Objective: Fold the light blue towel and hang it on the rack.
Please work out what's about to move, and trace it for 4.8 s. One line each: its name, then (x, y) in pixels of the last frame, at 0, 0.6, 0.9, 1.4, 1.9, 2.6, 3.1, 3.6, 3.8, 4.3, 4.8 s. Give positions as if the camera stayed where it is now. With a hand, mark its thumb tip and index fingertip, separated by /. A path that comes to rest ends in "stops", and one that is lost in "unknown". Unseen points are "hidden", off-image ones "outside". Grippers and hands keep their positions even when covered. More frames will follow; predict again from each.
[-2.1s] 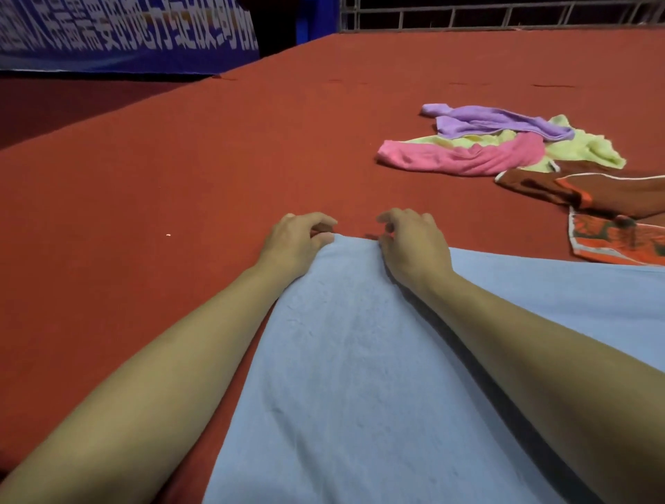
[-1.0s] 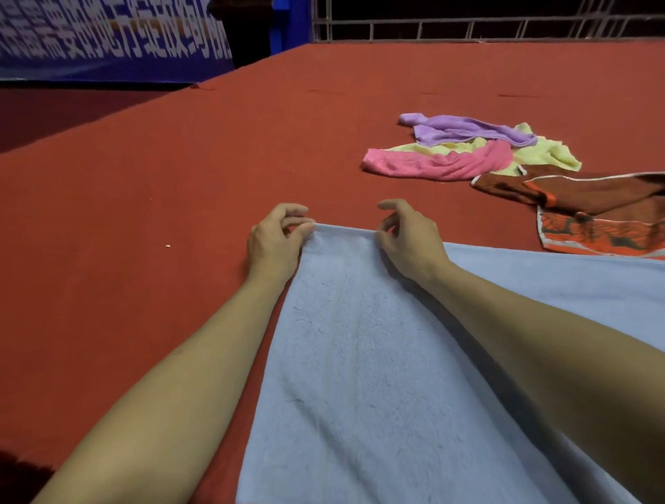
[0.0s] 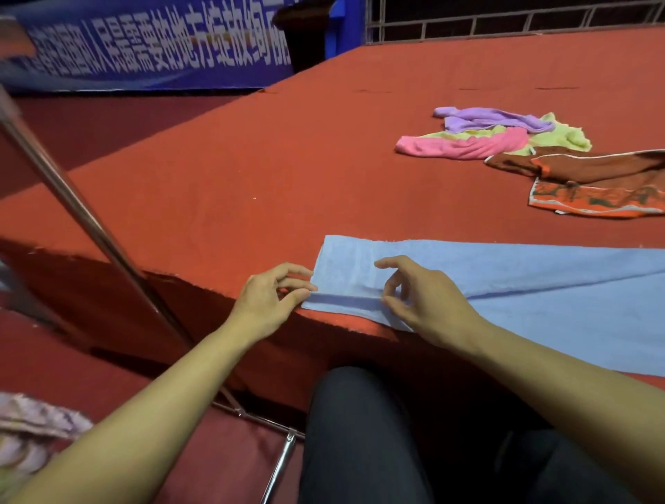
light blue towel: (540, 301) (541, 304) (544, 308) (632, 292) (632, 292) outside outside outside (643, 267) outside outside
left hand: (304, 292)/(311, 277) (303, 297)/(306, 286) (306, 305)/(306, 290) (456, 282)/(470, 267) outside outside outside outside outside outside outside
right hand: (386, 297)/(374, 266) (376, 308)/(366, 278) (374, 318)/(362, 286) (498, 306)/(494, 270) outside outside outside outside outside outside outside

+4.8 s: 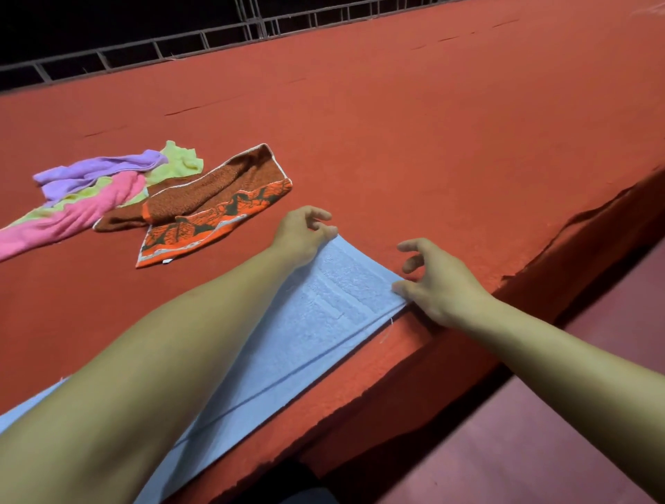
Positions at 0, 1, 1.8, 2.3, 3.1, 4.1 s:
light blue towel: (265, 358) (161, 415) (104, 452) (97, 483) (105, 471) (93, 497)
left hand: (335, 230)/(329, 220) (149, 443)/(144, 427) (45, 502)/(55, 480) outside outside (286, 379)/(283, 360)
right hand: (393, 284)/(395, 245) (229, 395)/(211, 385) (206, 392)/(185, 383) (221, 452)/(189, 443) outside (328, 348)/(311, 339)

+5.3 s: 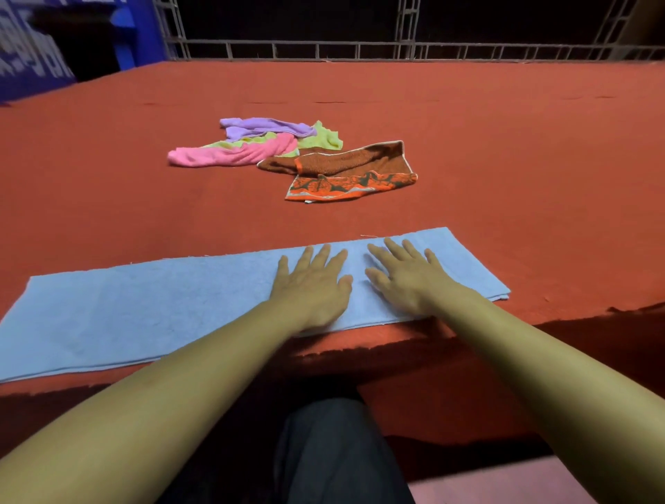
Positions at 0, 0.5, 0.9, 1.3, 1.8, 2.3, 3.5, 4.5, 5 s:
light blue towel: (244, 296) (244, 296) (244, 296) (244, 296) (216, 286) (211, 287) (223, 317) (347, 306) (315, 269)
left hand: (346, 273)/(343, 246) (277, 272)/(274, 246) (125, 298)/(129, 267) (38, 263)/(51, 249) (39, 281)/(36, 261) (1, 276)/outside outside/(6, 324) (389, 236)/(385, 222) (412, 249)/(420, 232)
right hand: (369, 270)/(371, 243) (310, 268)/(316, 243) (137, 292)/(143, 261) (121, 273)/(129, 256) (137, 265)/(135, 248) (123, 262)/(110, 240) (120, 336)/(93, 308) (433, 229)/(419, 212) (472, 234)/(457, 211)

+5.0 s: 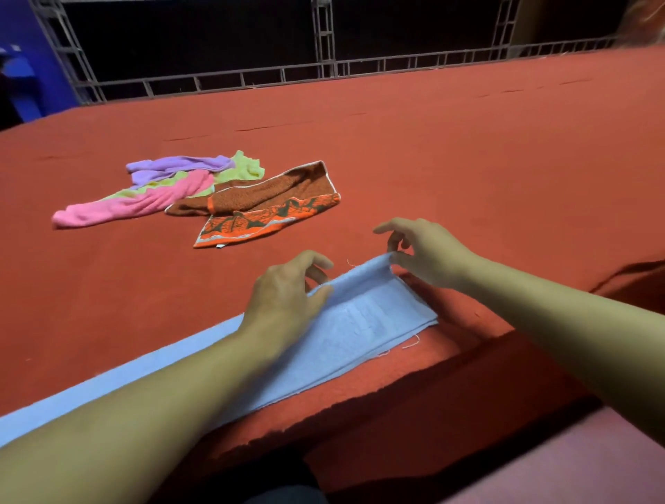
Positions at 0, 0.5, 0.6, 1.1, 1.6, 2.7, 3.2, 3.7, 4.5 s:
light blue towel: (208, 343) (185, 404) (183, 404) (121, 422) (144, 424) (95, 474) outside stops
left hand: (328, 289)/(332, 269) (358, 352)/(362, 335) (364, 353)/(366, 337) (270, 354)/(279, 339) (87, 437)/(96, 409) outside outside outside (245, 349)/(248, 305)
right hand: (394, 256)/(374, 233) (429, 309)/(404, 285) (436, 314)/(407, 294) (311, 324)/(288, 310) (232, 380)/(209, 365) (57, 487)/(24, 473) outside outside (261, 349)/(257, 311)

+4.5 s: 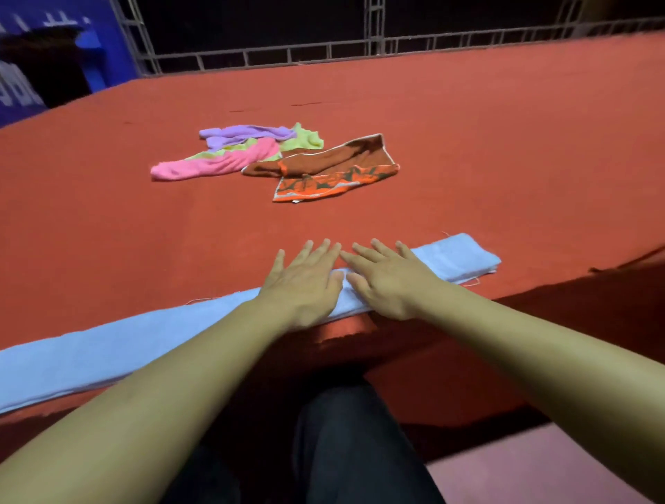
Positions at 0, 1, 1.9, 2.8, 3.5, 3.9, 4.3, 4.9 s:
light blue towel: (223, 317) (312, 293) (311, 289) (272, 304) (87, 364) (81, 353) stops
left hand: (338, 271)/(337, 241) (423, 248)/(443, 215) (447, 246)/(411, 218) (248, 269)/(212, 224) outside (22, 349)/(26, 312) (57, 350)/(60, 311) (178, 322)/(181, 288)
right hand: (350, 273)/(343, 247) (459, 235)/(445, 213) (445, 224)/(436, 201) (233, 240)/(223, 211) outside (49, 329)/(60, 307) (81, 350)/(90, 312) (194, 320)/(193, 286)

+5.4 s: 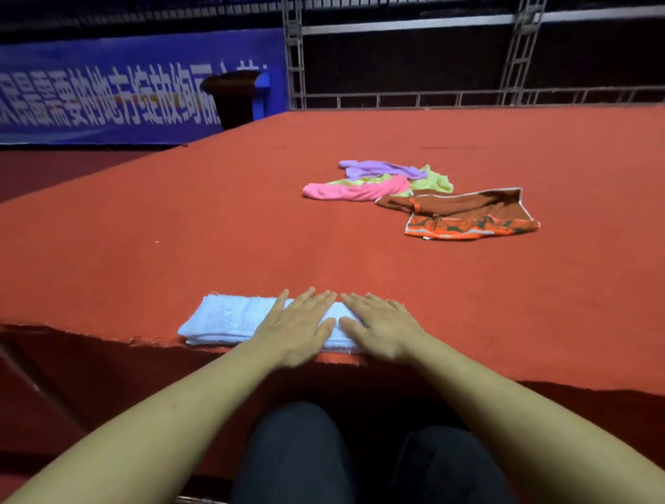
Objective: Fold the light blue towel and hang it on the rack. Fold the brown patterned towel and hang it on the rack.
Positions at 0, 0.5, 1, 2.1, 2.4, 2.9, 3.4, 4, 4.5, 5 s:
light blue towel: (265, 317) (299, 321) (312, 307) outside outside outside outside outside hidden hidden
left hand: (332, 316)/(333, 289) (381, 295)/(389, 282) (322, 240)/(320, 228) outside outside outside outside (62, 140)/(56, 115) (324, 221)/(328, 212) (386, 235)/(384, 224)
right hand: (343, 318)/(344, 292) (405, 301)/(404, 293) (334, 248)/(344, 225) outside outside outside outside (107, 111)/(93, 92) (367, 208)/(362, 198) (431, 234)/(437, 215)

